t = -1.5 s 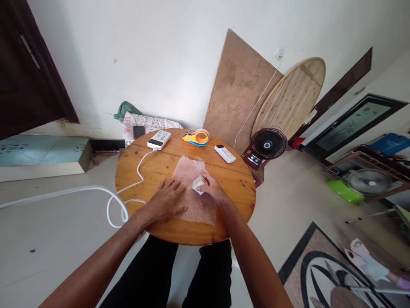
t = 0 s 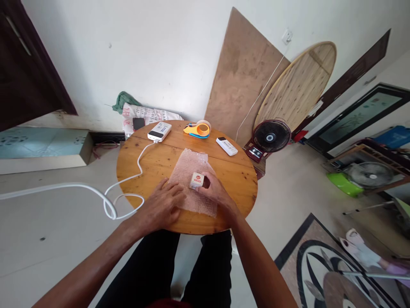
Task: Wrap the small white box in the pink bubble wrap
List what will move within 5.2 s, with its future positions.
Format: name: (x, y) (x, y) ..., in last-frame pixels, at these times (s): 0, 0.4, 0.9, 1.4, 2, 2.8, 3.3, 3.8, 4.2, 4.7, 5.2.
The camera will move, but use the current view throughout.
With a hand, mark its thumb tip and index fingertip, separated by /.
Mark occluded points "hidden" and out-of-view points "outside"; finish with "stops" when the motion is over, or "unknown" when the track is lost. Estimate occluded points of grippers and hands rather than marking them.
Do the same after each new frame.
small white box with red logo: (197, 181) (197, 181) (197, 180) (201, 179) (200, 186) (200, 188) (195, 188) (186, 187) (186, 187) (189, 189) (197, 191)
pink bubble wrap sheet: (194, 182) (195, 174) (198, 176) (201, 172) (199, 177) (199, 179) (196, 177) (191, 178) (191, 177) (196, 175) (200, 177)
left hand: (175, 207)/(186, 200) (183, 193)/(186, 195) (186, 191)/(191, 192) (196, 177)/(195, 174) (198, 183)/(196, 183) (199, 184)/(198, 182) (188, 181)/(187, 176) (175, 181)/(169, 178) (178, 184)/(172, 190) (194, 179)/(189, 183) (201, 181)/(195, 184)
right hand: (197, 189)/(198, 178) (198, 190)/(197, 175) (198, 188)/(198, 176) (215, 174)/(209, 167) (207, 183)/(205, 181) (209, 185)/(210, 181) (199, 190)/(198, 190) (200, 191)/(195, 189) (199, 193)/(195, 191) (197, 192)/(193, 189) (203, 194)/(202, 193)

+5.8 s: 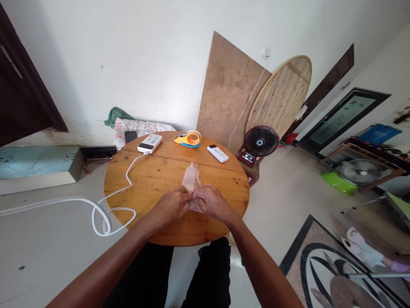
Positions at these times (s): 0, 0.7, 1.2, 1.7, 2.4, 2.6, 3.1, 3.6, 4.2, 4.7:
left hand: (186, 201)/(192, 205) (188, 202)/(192, 205) (188, 202)/(191, 206) (189, 202)/(190, 206) (188, 203)/(190, 206) (189, 203)/(191, 206) (189, 204)/(191, 207) (189, 202)/(193, 206) (185, 203)/(191, 205) (179, 198)/(185, 196)
right hand: (201, 199)/(194, 203) (206, 195)/(206, 194) (204, 198)/(208, 198) (201, 191)/(207, 181) (204, 193)/(207, 188) (201, 197)/(205, 188) (199, 196)/(201, 188) (197, 190)/(199, 181) (194, 187)/(196, 178) (194, 199)/(191, 180)

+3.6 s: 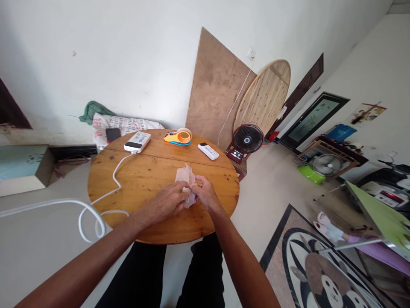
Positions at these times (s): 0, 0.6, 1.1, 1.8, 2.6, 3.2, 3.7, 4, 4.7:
left hand: (184, 200)/(188, 204) (180, 201)/(186, 202) (174, 197)/(180, 194) (180, 193)/(179, 193) (181, 194)/(179, 196) (180, 195)/(182, 195) (180, 194)/(187, 188) stops
right hand: (191, 187)/(192, 179) (188, 185)/(189, 176) (189, 197)/(185, 178) (185, 200)/(182, 179) (192, 190)/(189, 178) (188, 174)/(190, 180) (188, 176)/(185, 180) (195, 176)/(194, 177) (184, 173)/(188, 176)

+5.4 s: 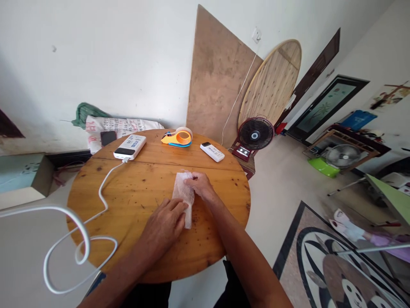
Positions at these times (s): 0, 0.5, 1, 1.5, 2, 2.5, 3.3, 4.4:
small white box with red logo: hidden hidden hidden (183, 213) (183, 216) (182, 220) (180, 221) (179, 221)
pink bubble wrap sheet: (184, 197) (185, 197) (184, 197) (184, 201) (184, 207) (182, 218) (180, 220) (179, 221)
left hand: (181, 214)/(188, 210) (180, 213)/(186, 210) (179, 213)/(186, 208) (180, 212)/(176, 199) (181, 211)/(177, 194) (182, 214)/(179, 209) (180, 215)/(179, 212) (172, 224)/(176, 213)
right hand: (186, 181)/(188, 183) (186, 183)/(188, 183) (185, 181)/(188, 181) (187, 191)/(190, 190) (187, 203)/(190, 202) (186, 220)/(186, 221) (190, 225)/(183, 224) (192, 225)/(183, 221)

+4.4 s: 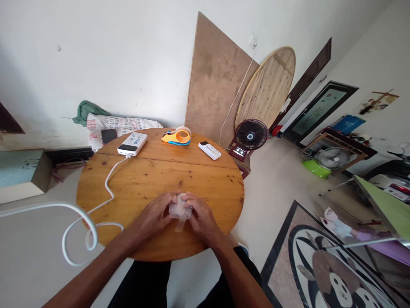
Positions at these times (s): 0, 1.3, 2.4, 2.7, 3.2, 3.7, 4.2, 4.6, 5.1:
small white box with red logo: (179, 210) (183, 207) (184, 204) (184, 204) (181, 203) (181, 200) (184, 198) stops
pink bubble wrap sheet: (179, 210) (184, 206) (184, 203) (184, 203) (181, 203) (181, 200) stops
left hand: (173, 212)/(177, 203) (184, 204)/(186, 198) (184, 199)/(186, 193) (184, 201)/(187, 192) (182, 195)/(186, 192) (181, 192)/(184, 190) (183, 191)/(184, 188) (183, 191)/(184, 184) (185, 190)/(184, 184)
right hand: (191, 213)/(184, 208) (184, 209)/(183, 195) (191, 198)/(188, 191) (190, 188)/(186, 191) (186, 201)/(179, 203) (184, 206)/(181, 196) (185, 205)/(185, 197) (185, 204)/(190, 188) (186, 205)/(188, 191)

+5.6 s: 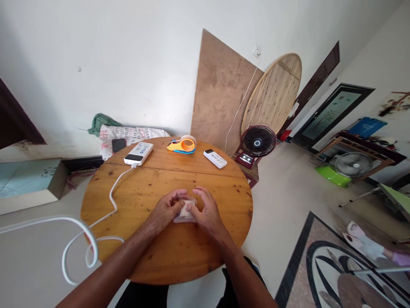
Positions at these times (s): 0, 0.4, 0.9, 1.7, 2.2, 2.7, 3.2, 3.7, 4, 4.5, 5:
left hand: (188, 202)/(188, 193) (188, 202)/(190, 193) (187, 202)/(189, 201) (186, 198)/(184, 191) (188, 199)/(185, 191) (188, 199)/(185, 191) (187, 200)/(184, 191) (183, 197)/(181, 189) (178, 196)/(175, 186) (175, 195)/(174, 188) (179, 198)/(180, 199)
right hand: (193, 204)/(193, 193) (192, 197)/(189, 199) (192, 216)/(187, 207) (190, 211)/(185, 204) (189, 214)/(188, 200) (187, 212)/(192, 195) (187, 218)/(189, 198) (193, 214)/(197, 196) (193, 214)/(197, 195) (189, 219)/(187, 202) (199, 207)/(199, 198)

